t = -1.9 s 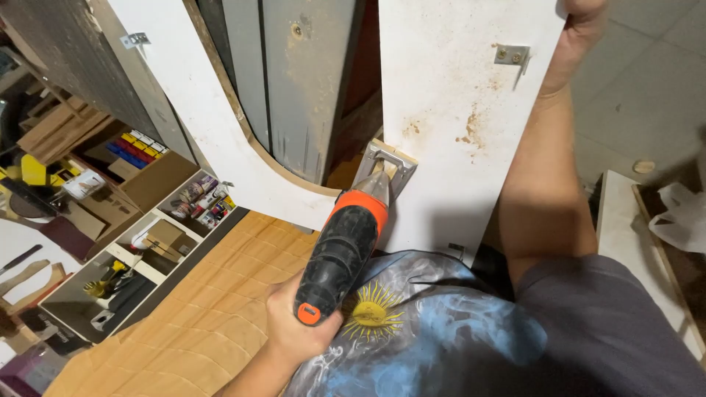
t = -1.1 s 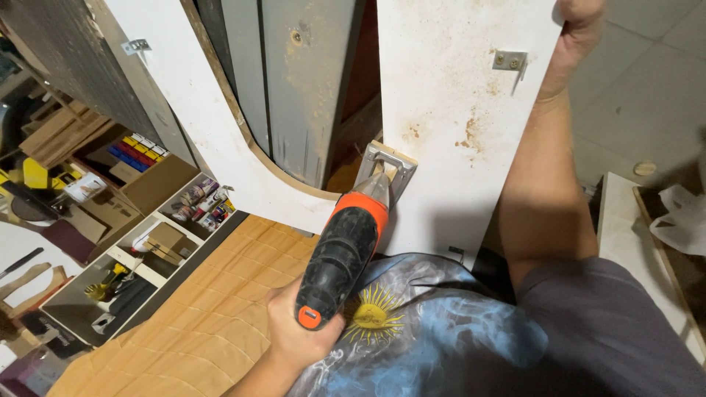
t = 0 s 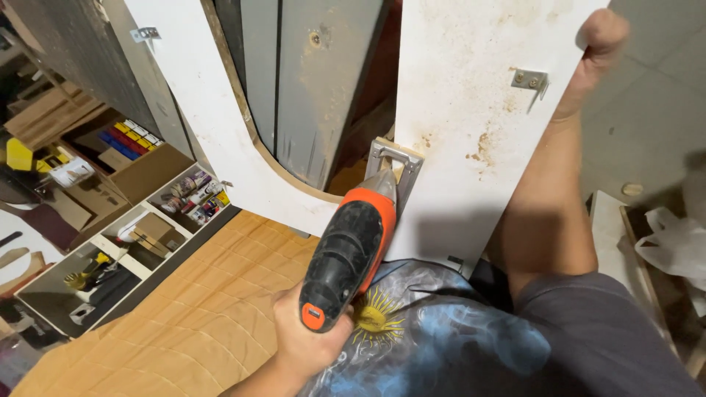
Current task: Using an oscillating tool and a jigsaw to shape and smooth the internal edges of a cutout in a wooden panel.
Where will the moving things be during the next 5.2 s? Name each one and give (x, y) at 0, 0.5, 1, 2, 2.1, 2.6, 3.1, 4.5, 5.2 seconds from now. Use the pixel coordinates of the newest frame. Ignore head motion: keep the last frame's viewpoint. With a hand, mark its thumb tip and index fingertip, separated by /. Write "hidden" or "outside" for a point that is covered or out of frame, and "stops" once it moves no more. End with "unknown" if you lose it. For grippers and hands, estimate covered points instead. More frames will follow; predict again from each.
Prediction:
orange and black jigsaw: (354, 237) (354, 248) (354, 249) (356, 242) (357, 242) (357, 240) (356, 238) (277, 278) (239, 315)
white wooden panel with U-shaped cutout: (437, 190) (436, 193) (435, 195) (436, 194) (437, 194) (438, 193) (437, 193) (416, 213) (444, 188)
left hand: (346, 309)/(340, 308) (344, 319)/(334, 315) (346, 320)/(334, 319) (350, 314)/(337, 318) (352, 314)/(336, 318) (350, 315)/(336, 318) (350, 312)/(335, 315) (276, 331)/(270, 333) (252, 348)/(250, 347)
right hand: (568, 26)/(584, 48) (558, 27)/(578, 52) (558, 32)/(576, 50) (558, 32)/(575, 57) (569, 37)/(576, 52) (567, 38)/(575, 54) (575, 34)/(575, 56) (551, 87)/(516, 37) (499, 194)/(502, 163)

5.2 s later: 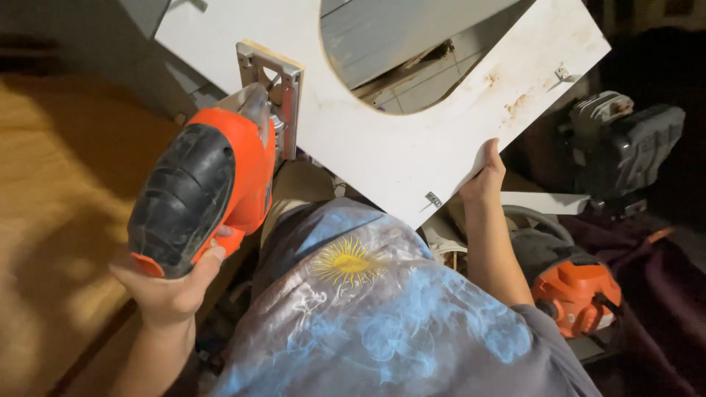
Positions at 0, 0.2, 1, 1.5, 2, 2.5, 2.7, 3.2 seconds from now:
orange and black jigsaw: (215, 176) (186, 213) (133, 266) (91, 269) (110, 248) (140, 239) (137, 237) (139, 221)
white wooden panel with U-shaped cutout: (425, 138) (423, 127) (422, 121) (426, 120) (423, 124) (410, 128) (410, 128) (406, 133)
left hand: (221, 239)/(217, 236) (193, 275)/(195, 275) (154, 316)/(144, 316) (108, 319)/(107, 316) (124, 297)/(122, 297) (149, 290)/(145, 292) (144, 286)/(144, 289) (142, 274)/(143, 272)
right hand: (495, 139)/(477, 129) (494, 130)/(479, 116) (481, 128)/(476, 129) (459, 149)/(459, 146) (478, 140)/(472, 155) (415, 88)/(445, 78) (418, 91)/(441, 78) (404, 128)/(411, 102)

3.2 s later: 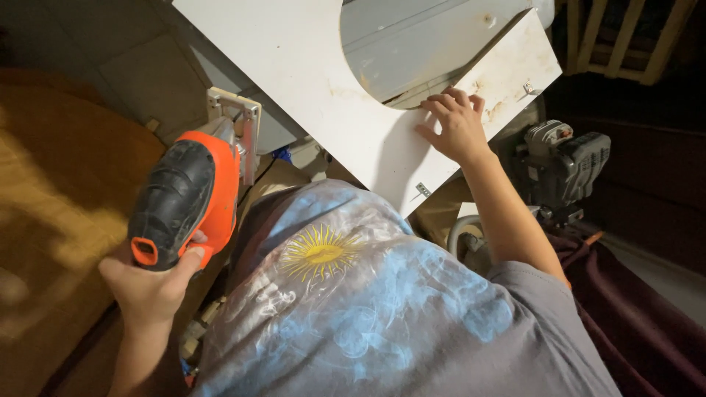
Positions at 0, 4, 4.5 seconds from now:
orange and black jigsaw: (196, 190) (437, 118) (445, 117)
left hand: (196, 242)/(198, 239) (434, 145)/(442, 137) (443, 143)/(452, 135)

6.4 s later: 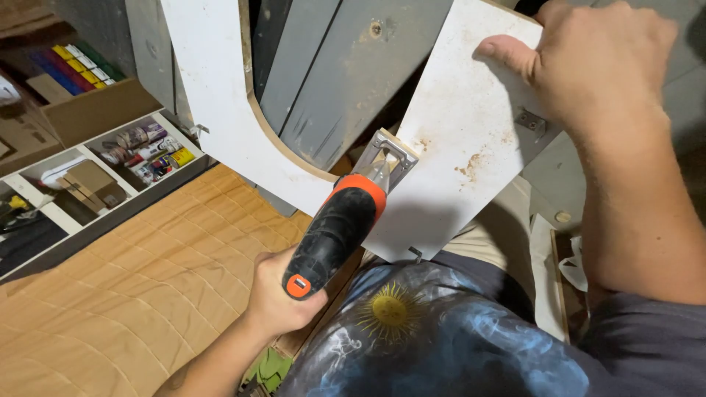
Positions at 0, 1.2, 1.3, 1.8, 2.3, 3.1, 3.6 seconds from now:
orange and black jigsaw: (343, 222) (346, 214) (342, 216) (336, 243) (304, 252) (233, 306) (175, 281)
white wooden panel with U-shaped cutout: (421, 194) (420, 193) (420, 194) (422, 207) (384, 197) (364, 199) (419, 158)
left hand: (316, 284)/(293, 286) (319, 279)/(294, 283) (318, 282)/(298, 284) (329, 312)/(316, 280) (296, 310)/(287, 314) (249, 339)/(245, 341) (193, 309)/(188, 302)
right hand: (480, 43)/(559, 47) (475, 45)/(553, 48) (479, 44)/(546, 39) (547, 32)/(628, 31) (398, 168)/(389, 149) (406, 216)/(404, 211) (460, 198)/(464, 183)

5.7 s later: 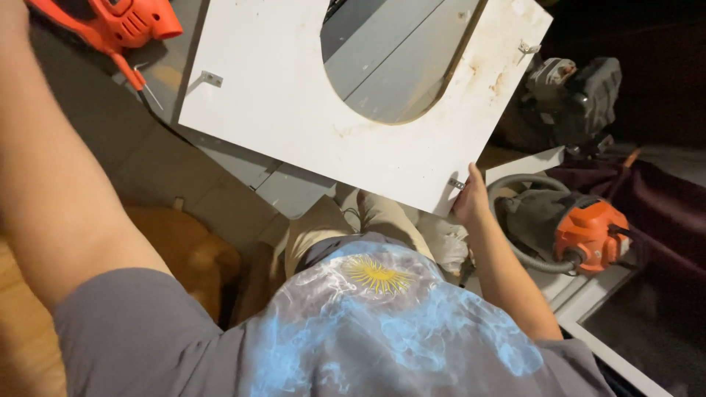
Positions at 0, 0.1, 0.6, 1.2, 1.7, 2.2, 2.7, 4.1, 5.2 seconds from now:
white wooden panel with U-shaped cutout: (425, 143) (424, 143) (427, 148) (509, 173) (558, 134) (554, 110) (547, 94) (479, 92) (477, 61)
right hand: (472, 155)/(452, 164) (480, 147)/(460, 151) (493, 124)/(474, 131) (655, 163)/(642, 125) (656, 207)/(631, 192) (582, 177)/(579, 147) (558, 160)/(573, 135) (500, 143)/(496, 138) (481, 145)/(483, 144)

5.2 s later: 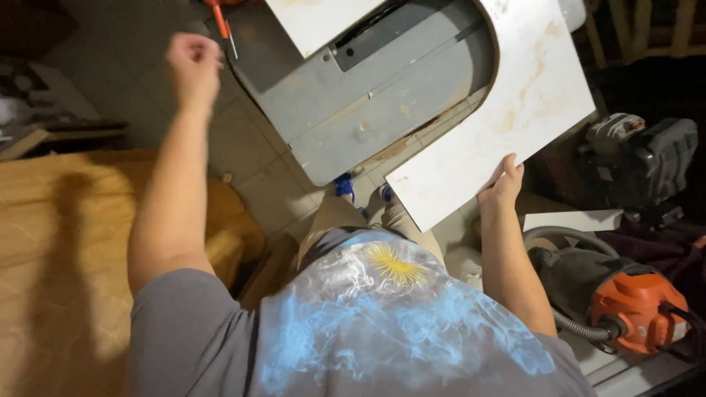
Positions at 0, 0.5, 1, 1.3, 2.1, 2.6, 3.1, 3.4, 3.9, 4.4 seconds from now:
orange and black jigsaw: (221, 6) outside outside outside (125, 108) (171, 122) (162, 155) (161, 165) (141, 167) (288, 155)
white wooden panel with U-shaped cutout: (524, 72) (531, 64) (534, 62) (534, 59) (504, 71) (478, 76) (488, 69) (501, 68) (469, 52) (472, 44)
left hand: (211, 43)/(208, 41) outside outside outside/(30, 12) (97, 144)/(3, 124) (145, 153)/(63, 129) (151, 186)/(87, 165) (151, 191)/(93, 172) (138, 208)/(72, 197) (272, 208)/(230, 183)
right hand: (514, 152)/(519, 158) (516, 147)/(524, 163) (522, 148)/(520, 149) (525, 152)/(526, 149) (494, 154)/(464, 134) (435, 164)/(421, 150) (440, 175)/(437, 147) (444, 176)/(456, 140) (431, 139)/(428, 111) (437, 144)/(431, 167)

